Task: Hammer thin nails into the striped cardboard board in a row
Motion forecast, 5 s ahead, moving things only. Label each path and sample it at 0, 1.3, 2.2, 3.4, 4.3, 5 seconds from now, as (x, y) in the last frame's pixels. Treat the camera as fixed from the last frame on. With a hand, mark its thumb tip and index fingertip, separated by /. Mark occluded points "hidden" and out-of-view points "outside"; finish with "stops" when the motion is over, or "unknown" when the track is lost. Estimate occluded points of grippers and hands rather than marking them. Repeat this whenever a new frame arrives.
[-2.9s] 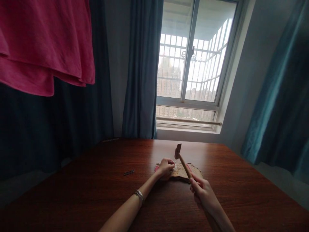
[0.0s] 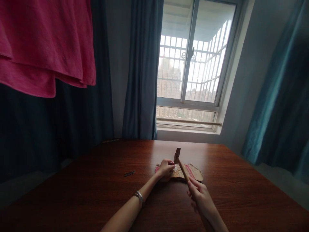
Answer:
wooden-handled hammer: hidden (223, 181) (224, 187) (228, 195) stops
left hand: (175, 166)/(175, 166) (174, 166)/(175, 166) (174, 166)/(175, 166) (174, 166)/(175, 166) (168, 157)/(170, 156) (130, 171)/(130, 172)

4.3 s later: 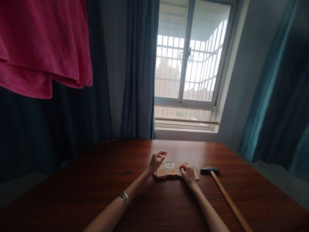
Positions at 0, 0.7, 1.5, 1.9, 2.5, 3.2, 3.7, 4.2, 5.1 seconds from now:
thin metal nail: hidden (129, 170) (151, 160) (168, 172) (168, 173) (175, 159) (173, 162) stops
left hand: (165, 156)/(167, 154) (128, 170)/(128, 171) (149, 165)/(149, 165) (166, 177)/(165, 176) (166, 177)/(167, 177) (165, 155)/(167, 155) (170, 157)/(171, 158) (174, 162)/(173, 161) (174, 163)/(174, 162)

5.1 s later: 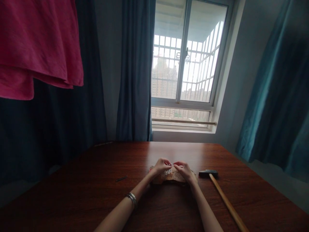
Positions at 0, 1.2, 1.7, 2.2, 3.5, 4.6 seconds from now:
wooden-handled hammer: (221, 193) (221, 193) (214, 186) (208, 180) (182, 174) (185, 174)
right hand: (174, 165)/(174, 163) (234, 210)/(232, 204) unknown

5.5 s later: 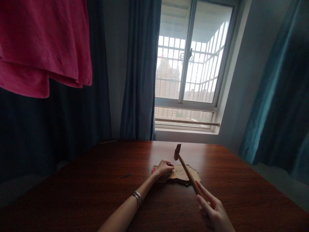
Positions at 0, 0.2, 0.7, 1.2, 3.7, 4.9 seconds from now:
wooden-handled hammer: (188, 173) (186, 177) (186, 171) (186, 178) (223, 190) (225, 193)
left hand: (174, 168)/(174, 168) (174, 168)/(174, 168) (174, 168)/(174, 168) (174, 168)/(174, 168) (152, 154)/(156, 158) (151, 161)/(151, 164)
right hand: (199, 195)/(196, 183) (198, 197)/(194, 185) (198, 195)/(194, 183) (197, 198)/(193, 186) (228, 210)/(228, 199) (181, 172)/(179, 170)

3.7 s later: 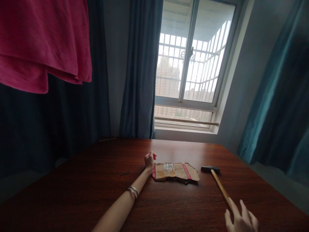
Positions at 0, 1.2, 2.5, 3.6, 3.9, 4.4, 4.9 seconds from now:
thin metal nail: hidden hidden (140, 161) (169, 174) (179, 163) (176, 165) (175, 166)
left hand: (152, 152)/(156, 156) (151, 158)/(151, 161) (138, 166)/(139, 168) (166, 174)/(170, 171) (166, 161)/(169, 157) (171, 150)/(172, 152) (174, 159)/(174, 158)
right hand: (226, 207)/(226, 196) (181, 170)/(178, 168) (181, 167)/(179, 165) (169, 174)/(168, 174) (178, 163)/(178, 164) (177, 164)/(176, 162) (176, 166)/(175, 164)

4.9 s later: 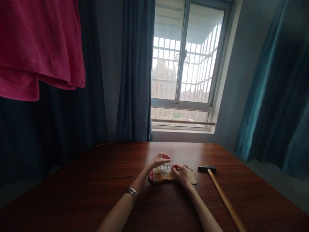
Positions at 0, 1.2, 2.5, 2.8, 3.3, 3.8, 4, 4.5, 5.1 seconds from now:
wooden-handled hammer: (219, 189) (219, 189) (219, 189) (218, 186) (195, 173) (186, 171) (185, 172) (183, 171) (182, 172)
left hand: (170, 161)/(170, 160) (173, 167)/(173, 166) (172, 168)/(172, 167) stops
right hand: (172, 167)/(172, 166) (172, 167)/(173, 169) (226, 204)/(231, 199) (225, 202)/(229, 209) (202, 189)/(200, 182) (192, 187)/(190, 178) (192, 186)/(189, 179) (189, 186)/(186, 180) (189, 187)/(186, 181)

